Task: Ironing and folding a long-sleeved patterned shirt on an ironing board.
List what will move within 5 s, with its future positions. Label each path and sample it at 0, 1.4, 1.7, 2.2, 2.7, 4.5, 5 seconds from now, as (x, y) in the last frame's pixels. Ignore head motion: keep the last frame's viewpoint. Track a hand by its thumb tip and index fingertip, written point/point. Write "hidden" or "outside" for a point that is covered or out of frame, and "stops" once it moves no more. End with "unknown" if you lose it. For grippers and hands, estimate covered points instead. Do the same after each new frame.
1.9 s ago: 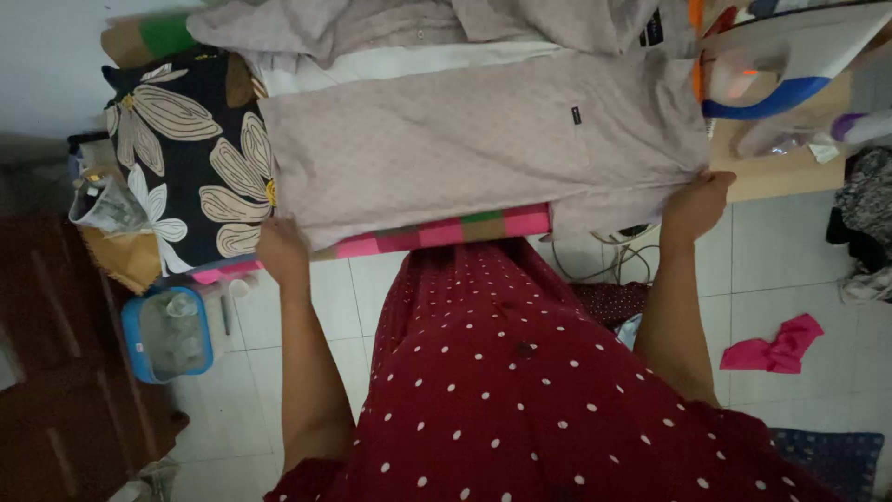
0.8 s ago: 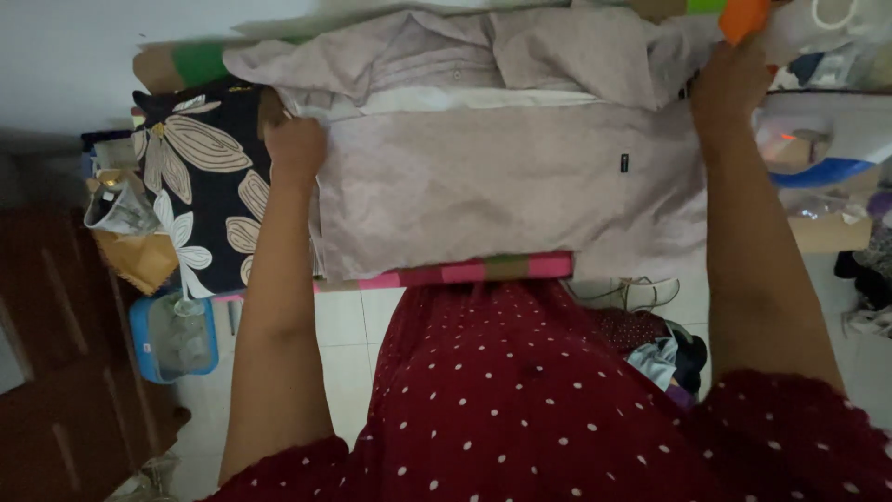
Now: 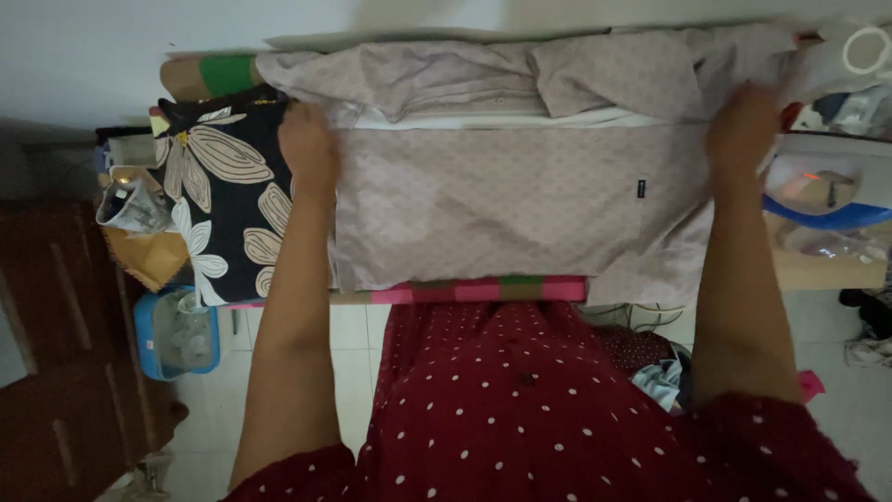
beige patterned shirt: (530, 167) (591, 134) (592, 119) (530, 121) (512, 105) (398, 143) (404, 117)
left hand: (330, 131)/(322, 115) (373, 140)/(367, 146) (400, 176)/(390, 186) (358, 116)/(380, 111) (317, 130)/(312, 113) (207, 158)/(211, 157) (180, 107)/(182, 109)
right hand: (739, 103)/(739, 100) (406, 259)/(412, 243) (415, 241)/(415, 224) (421, 225)/(425, 220) (390, 266)/(391, 261) (584, 40)/(589, 37) unknown

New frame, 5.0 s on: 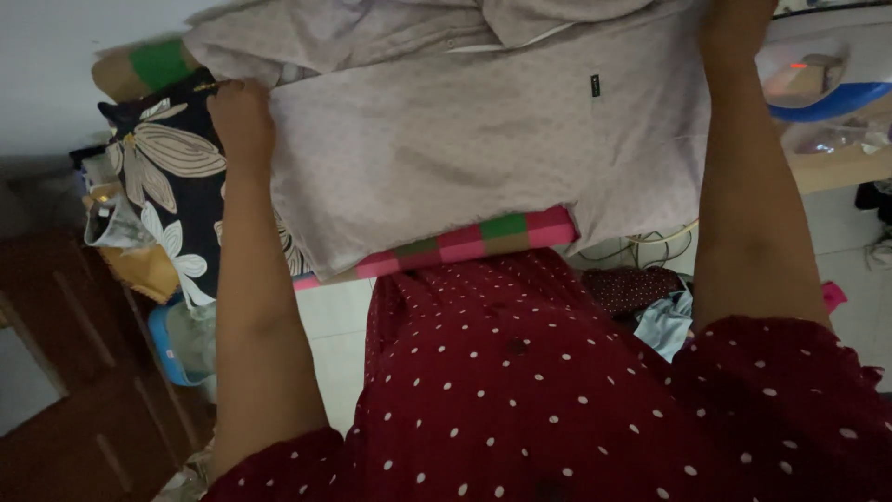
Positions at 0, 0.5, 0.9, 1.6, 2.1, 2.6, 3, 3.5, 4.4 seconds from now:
beige patterned shirt: (481, 112) (526, 93) (553, 105) (524, 119) (494, 130) (482, 102) stops
white and blue iron: (822, 70) (822, 70) (822, 70) (822, 70) (822, 70) (822, 70) outside outside outside
left hand: (260, 97)/(261, 100) (308, 82)/(292, 61) (418, 234)/(424, 212) (379, 265)/(378, 250) (374, 202)/(328, 182) (393, 189)/(350, 161) (532, 188)/(524, 136) (513, 164)/(502, 115) (493, 143)/(473, 102)

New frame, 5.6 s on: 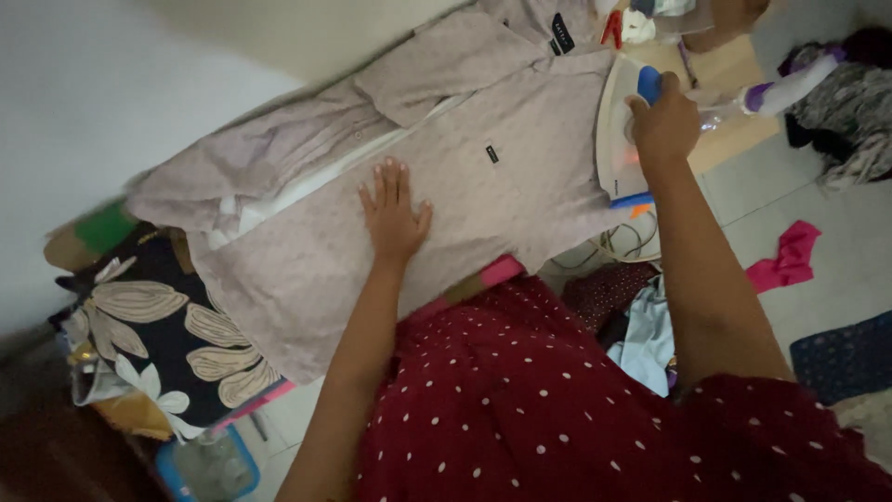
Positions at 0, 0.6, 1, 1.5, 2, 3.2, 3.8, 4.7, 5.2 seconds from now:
beige patterned shirt: (404, 181) (404, 181) (404, 181) (404, 181) (404, 181) (404, 181) (404, 181) (577, 223) (581, 237)
white and blue iron: (630, 128) (520, 213) (587, 159) (536, 204) (647, 169) (464, 235) (555, 264) (462, 229) (449, 178)
left hand: (425, 201)/(399, 164) (425, 216)/(404, 183) (433, 187)/(406, 149) (441, 175)/(424, 137) (426, 175)/(405, 138) (390, 188)/(396, 158) (382, 186)/(389, 162) (385, 286)/(383, 291) (388, 300)/(384, 302)
right hand: (626, 98)/(660, 80) (512, 206)/(510, 183) (576, 147)/(602, 124) (525, 188)/(535, 160) (642, 139)/(681, 138) (447, 272)/(432, 234) (537, 291)/(521, 257) (456, 265)/(429, 235) (437, 200)/(418, 165)

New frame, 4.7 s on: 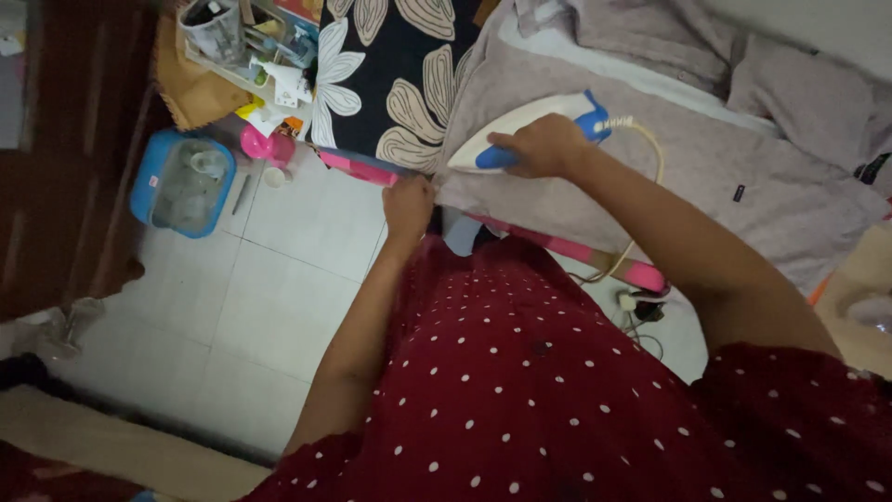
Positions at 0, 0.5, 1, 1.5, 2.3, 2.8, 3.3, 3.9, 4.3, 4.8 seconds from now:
beige patterned shirt: (655, 146) (646, 165) (638, 128) (619, 116) (587, 103) (597, 99) (583, 108) (587, 30) (375, 64) (375, 64)
white and blue iron: (530, 134) (522, 70) (464, 127) (433, 120) (473, 179) (481, 152) (492, 71) (567, 134) (498, 146) (563, 111)
left hand: (432, 186)/(427, 191) (430, 203)/(425, 206) (421, 213)/(419, 212) (421, 206)/(423, 203) (401, 204)/(401, 202) (404, 205)/(400, 204) (399, 214)/(393, 212) (406, 204)/(397, 202) (418, 134)/(412, 108) (337, 203)/(301, 169)
right hand: (512, 173)/(492, 137) (510, 99)/(501, 53) (477, 103)/(506, 93) (456, 89)/(487, 83) (472, 195)/(471, 154) (473, 183)/(454, 159) (477, 80)/(494, 46) (549, 129)/(575, 106) (481, 150)/(500, 122) (545, 97)/(575, 83)

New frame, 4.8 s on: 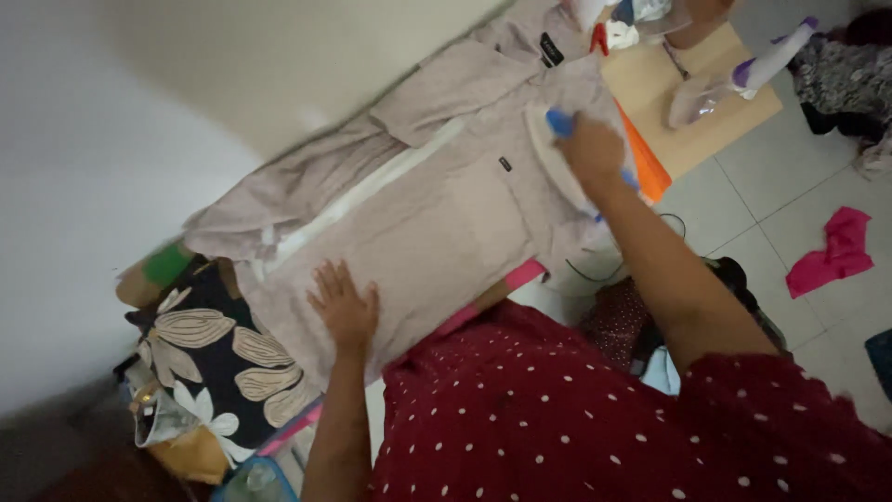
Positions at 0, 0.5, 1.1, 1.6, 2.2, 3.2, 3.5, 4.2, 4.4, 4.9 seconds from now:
beige patterned shirt: (425, 195) (425, 195) (425, 195) (425, 195) (512, 254) (499, 228) (516, 227) (529, 207) stops
white and blue iron: (574, 160) (603, 150) (825, 185) (880, 224) (889, 287) stops
left hand: (376, 283)/(338, 259) (346, 270)/(309, 246) (464, 307)/(458, 269) (370, 253)/(343, 234) (374, 147)/(377, 138) (340, 158)/(338, 150) (345, 155)/(344, 153) (348, 144)/(346, 124) (346, 136)/(342, 134) (358, 151)/(364, 134)
right hand: (551, 147)/(577, 129) (584, 127)/(617, 115) (775, 179)/(821, 149) (804, 212)/(869, 213) (682, 106)/(711, 72) (700, 68)/(703, 67) (723, 96)/(755, 99) (680, 70)/(690, 75) (676, 72)/(687, 77) (668, 71)/(678, 75)

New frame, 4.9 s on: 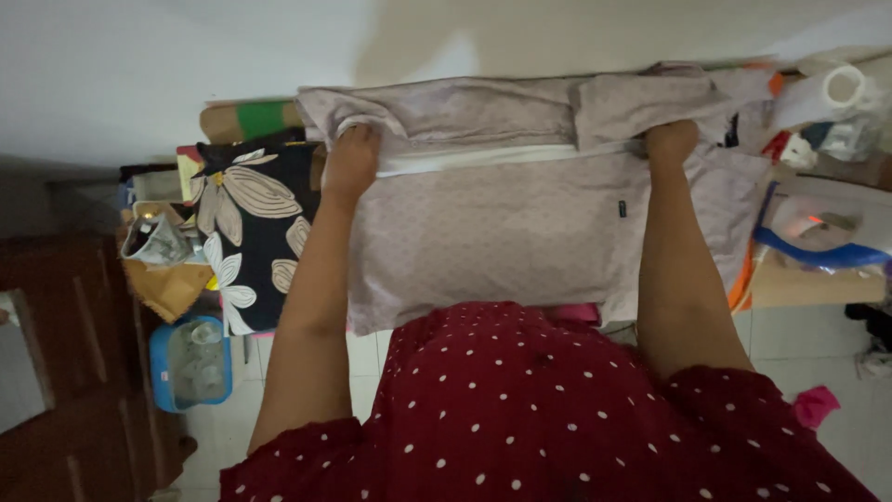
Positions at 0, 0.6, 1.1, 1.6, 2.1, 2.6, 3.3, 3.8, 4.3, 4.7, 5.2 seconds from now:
beige patterned shirt: (537, 195) (523, 197) (513, 191) (509, 182) (508, 179) (512, 182) (492, 199) (443, 165) (466, 162) (470, 154) (470, 154)
left hand: (367, 151)/(374, 135) (350, 163)/(348, 150) (345, 160)/(343, 146) (341, 158)/(336, 147) (343, 156)/(335, 146) (339, 160)/(336, 155) (324, 155)/(325, 133) (286, 222)/(282, 216) (371, 280)/(368, 260) (309, 254)/(312, 243) (247, 210)/(256, 207)
right hand: (638, 100)/(646, 105) (711, 68)/(689, 52) (624, 87)/(621, 80) (641, 65)/(658, 46) (667, 61)/(678, 50) (679, 105)/(682, 100) (600, 125)/(580, 108) (637, 156)/(643, 150) (633, 264)/(664, 257) (619, 282)/(638, 288) (699, 104)/(683, 107)

